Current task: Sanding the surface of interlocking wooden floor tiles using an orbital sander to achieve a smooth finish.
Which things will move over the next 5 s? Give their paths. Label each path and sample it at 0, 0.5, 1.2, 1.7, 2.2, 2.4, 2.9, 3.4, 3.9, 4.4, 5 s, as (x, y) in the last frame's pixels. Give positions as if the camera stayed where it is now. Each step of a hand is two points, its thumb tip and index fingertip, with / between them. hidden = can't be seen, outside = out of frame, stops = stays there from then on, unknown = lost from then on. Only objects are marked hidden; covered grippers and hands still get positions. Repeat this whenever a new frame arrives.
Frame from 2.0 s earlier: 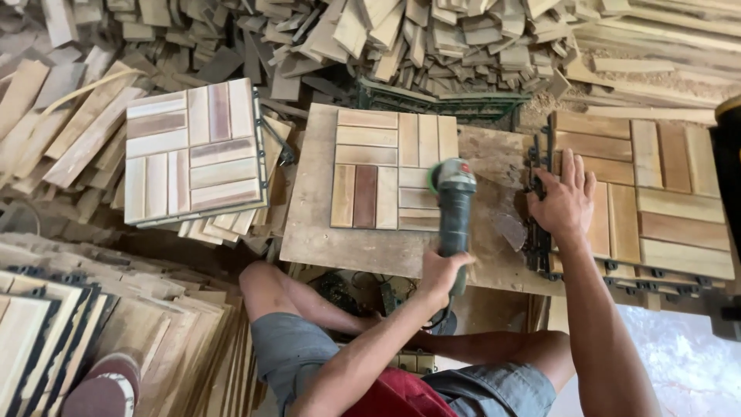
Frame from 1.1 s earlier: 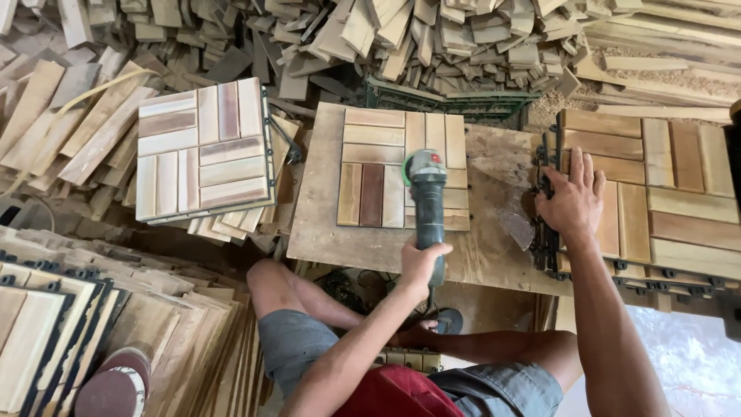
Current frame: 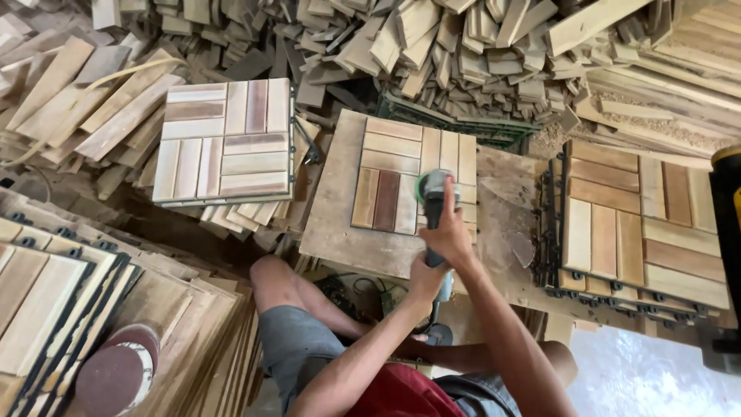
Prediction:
gray electric sander with green pad: (438, 226) (467, 226) (486, 228) (460, 230) (458, 246) (447, 245) (472, 252) (472, 255) (457, 257) (480, 264) (463, 261)
left hand: (463, 257)/(446, 254) (387, 210)/(368, 192) (397, 218)/(367, 186) (397, 216)/(368, 187) stops
right hand: (422, 233)/(449, 179) (447, 227)/(476, 178) (471, 223)/(507, 179) (442, 232)/(466, 179) (439, 249)/(463, 198) (432, 254)/(448, 198) (456, 258)/(483, 206) (455, 261)/(479, 209) (442, 263)/(462, 211) (463, 267)/(486, 217) (450, 266)/(470, 215)

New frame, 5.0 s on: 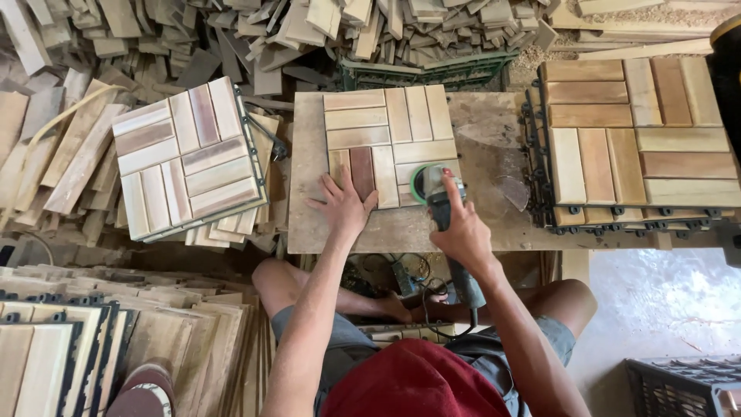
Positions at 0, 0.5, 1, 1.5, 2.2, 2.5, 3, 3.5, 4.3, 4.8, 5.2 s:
gray electric sander with green pad: (448, 227) (479, 224) (438, 233) (483, 233) (427, 231) (451, 228) (473, 223) (479, 221) (431, 238) (467, 224) (450, 224)
right hand: (436, 236)/(445, 178) (463, 228)/(484, 171) (427, 242)/(435, 183) (467, 236)/(488, 176) (414, 236)/(418, 177) (435, 232)/(445, 175) (458, 226)/(475, 166) (465, 222)/(484, 165) (417, 241)/(424, 183) (452, 225)/(464, 169) (433, 223)/(446, 170)

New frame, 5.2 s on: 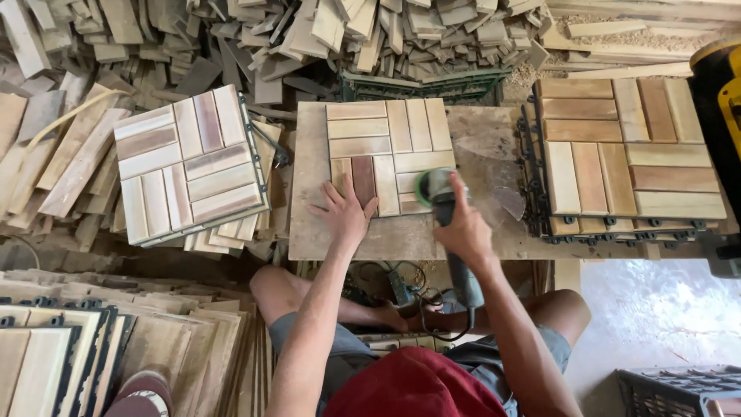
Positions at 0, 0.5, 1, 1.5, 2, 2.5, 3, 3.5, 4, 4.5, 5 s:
gray electric sander with green pad: (452, 231) (459, 224) (433, 224) (478, 220) (431, 215) (458, 209) (450, 201) (427, 197) (464, 195) (491, 226) (462, 264)
wooden floor tile with one dark red-brown slat: (393, 156) (393, 156) (393, 156) (393, 156) (393, 156) (393, 156) (393, 156) (393, 156) (393, 156) (388, 166) (391, 179)
left hand: (379, 199)/(345, 177) (378, 199)/(345, 177) (379, 199)/(343, 178) (378, 201)/(345, 177) (379, 200)/(344, 179) (381, 199)/(344, 179) (379, 199)/(344, 179) (380, 198)/(344, 179) (379, 199)/(343, 179) (373, 212)/(343, 187) (383, 232)/(351, 211)
right hand: (435, 230)/(448, 178) (442, 227)/(456, 173) (420, 226)/(431, 171) (464, 215)/(488, 165) (415, 217)/(426, 164) (439, 203)/(458, 161) (434, 202)/(449, 149) (411, 198)/(421, 145) (451, 194)/(469, 142) (476, 222)/(502, 175) (441, 263)/(460, 209)

